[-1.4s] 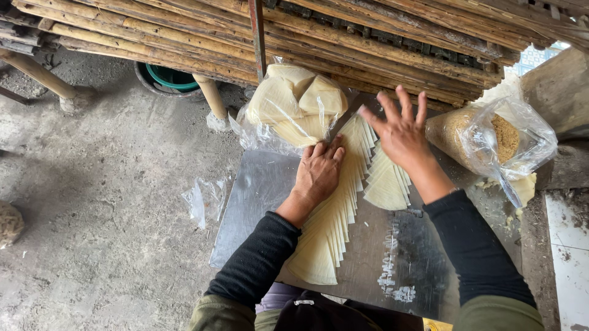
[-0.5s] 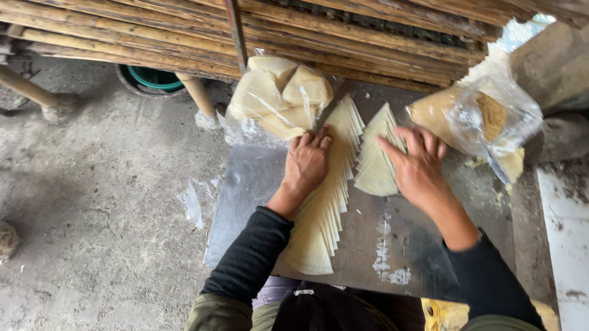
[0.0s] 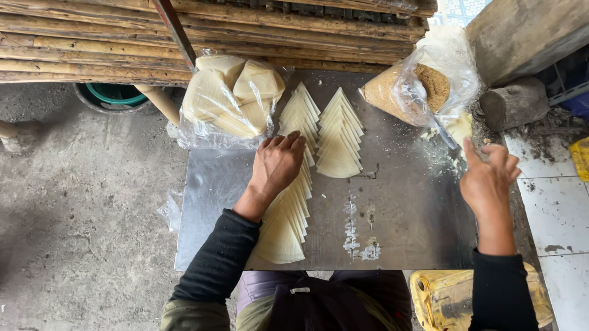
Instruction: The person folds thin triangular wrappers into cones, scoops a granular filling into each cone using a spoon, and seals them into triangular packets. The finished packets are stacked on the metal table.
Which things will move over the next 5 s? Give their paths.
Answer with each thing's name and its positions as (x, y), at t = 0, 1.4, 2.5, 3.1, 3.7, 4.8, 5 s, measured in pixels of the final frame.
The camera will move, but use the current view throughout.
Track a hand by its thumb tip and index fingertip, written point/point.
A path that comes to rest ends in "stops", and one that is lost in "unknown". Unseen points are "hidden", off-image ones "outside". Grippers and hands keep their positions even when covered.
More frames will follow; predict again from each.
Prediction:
left hand: (300, 148)/(301, 140) (324, 181)/(327, 159) (329, 179)/(327, 158) (329, 179)/(327, 158) (329, 178)/(326, 158) (318, 130)/(320, 117) (320, 130)/(320, 117)
right hand: (473, 173)/(464, 144) (367, 159)/(347, 143) (367, 147)/(338, 138) (368, 124)/(338, 112) (362, 108)/(337, 96) (357, 102)/(343, 92) (359, 104)/(353, 97)

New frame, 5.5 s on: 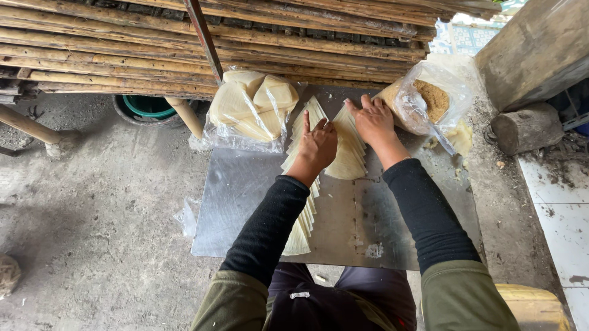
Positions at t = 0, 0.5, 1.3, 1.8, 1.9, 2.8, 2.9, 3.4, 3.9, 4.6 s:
left hand: (329, 140)/(329, 131) (330, 140)/(330, 128) (330, 140)/(331, 124) (330, 139)/(330, 125) (330, 139)/(330, 125) (325, 135)/(328, 130) (328, 132)/(332, 127) (286, 179)/(284, 168) (287, 232)/(276, 220) (289, 224)/(277, 208)
right hand: (362, 114)/(346, 102) (355, 112)/(347, 100) (341, 123)/(356, 104) (344, 115)/(347, 101) (345, 114)/(347, 101) (387, 189)/(373, 178) (389, 198)/(377, 187) (324, 263)/(323, 245) (304, 260)/(299, 239) (302, 260)/(307, 232)

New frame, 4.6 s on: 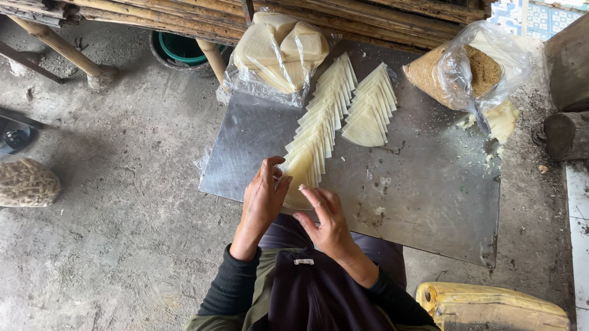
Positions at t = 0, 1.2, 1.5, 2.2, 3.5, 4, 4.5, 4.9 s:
small bunch of triangular wrappers: (296, 193) (386, 142) (415, 91) (398, 112) stops
single triangular wrapper: hidden hidden hidden hidden (408, 105) (360, 125) (379, 127) (420, 115)
left hand: (289, 177)/(279, 158) (285, 168)/(281, 160) (285, 169)/(279, 158) (286, 167)/(277, 157) (321, 176)/(316, 173) (326, 181)/(321, 174) (364, 168)/(356, 136) (358, 156)/(357, 137)
right hand: (295, 213)/(304, 185) (382, 141)/(410, 99) (412, 101)/(420, 72) (392, 149)/(387, 113) (390, 118)/(398, 100) (365, 135)/(367, 112) (390, 126)/(410, 97) (427, 110)/(449, 83)

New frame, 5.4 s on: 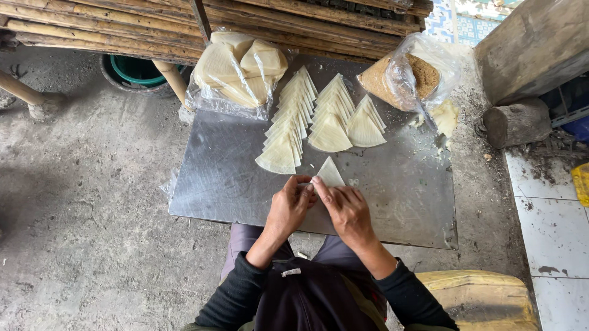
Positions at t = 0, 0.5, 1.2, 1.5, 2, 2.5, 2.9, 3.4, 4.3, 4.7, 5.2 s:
metal spoon: (422, 107) (422, 107) (432, 87) (431, 90) (444, 93) (450, 132) (361, 199) (350, 198) (347, 198) (452, 134) (421, 107)
single triangular wrapper: (329, 175) (324, 187) stops
right hand: (327, 197)/(318, 177) (421, 131)/(456, 100) (438, 97)/(440, 86) (435, 98)/(435, 91) (469, 100)/(463, 95) (480, 147)/(472, 142) (396, 208)/(388, 201) (380, 221)/(374, 211) (376, 222)/(371, 213) (487, 165)/(483, 154) (425, 132)/(445, 101)

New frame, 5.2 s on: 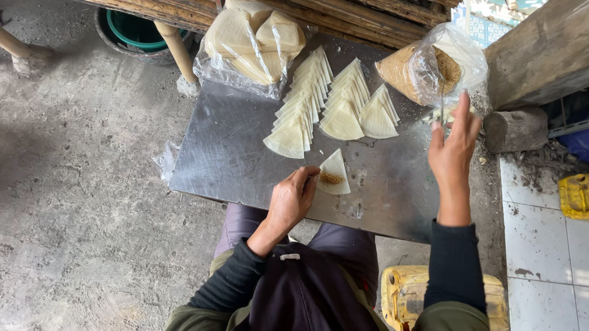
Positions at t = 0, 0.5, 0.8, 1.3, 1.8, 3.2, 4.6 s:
single triangular wrapper: (332, 175) (333, 172) (332, 171) (331, 170) (330, 168) (331, 165) (331, 161)
left hand: (314, 177)/(315, 169) (315, 176)/(318, 168) (317, 178)/(320, 169) (317, 177)/(319, 167) (322, 178)/(320, 166) (323, 188)/(326, 174) (326, 174)/(328, 168)
right hand: (439, 126)/(465, 95) (348, 202)/(357, 180) (346, 197)/(358, 175) (348, 192)/(354, 167) (346, 184)/(355, 162) (332, 193)/(335, 178) (339, 175)/(336, 168)

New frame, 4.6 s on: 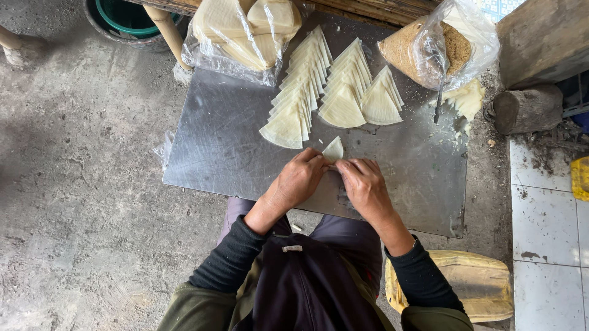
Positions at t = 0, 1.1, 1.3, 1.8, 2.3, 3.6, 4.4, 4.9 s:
left hand: (327, 169)/(329, 163) (329, 169)/(329, 162) (329, 165)/(329, 159) (327, 160)/(323, 156) (329, 160)/(326, 154) (329, 153)/(327, 147) (326, 161)/(330, 154) (326, 151)/(336, 137)
right hand: (341, 170)/(338, 163) (336, 171)/(337, 164) (337, 168)/(340, 164) (332, 168)/(338, 163) (337, 169)/(340, 154) (343, 158)/(343, 151) (343, 164)/(343, 157) (353, 160)/(346, 137)

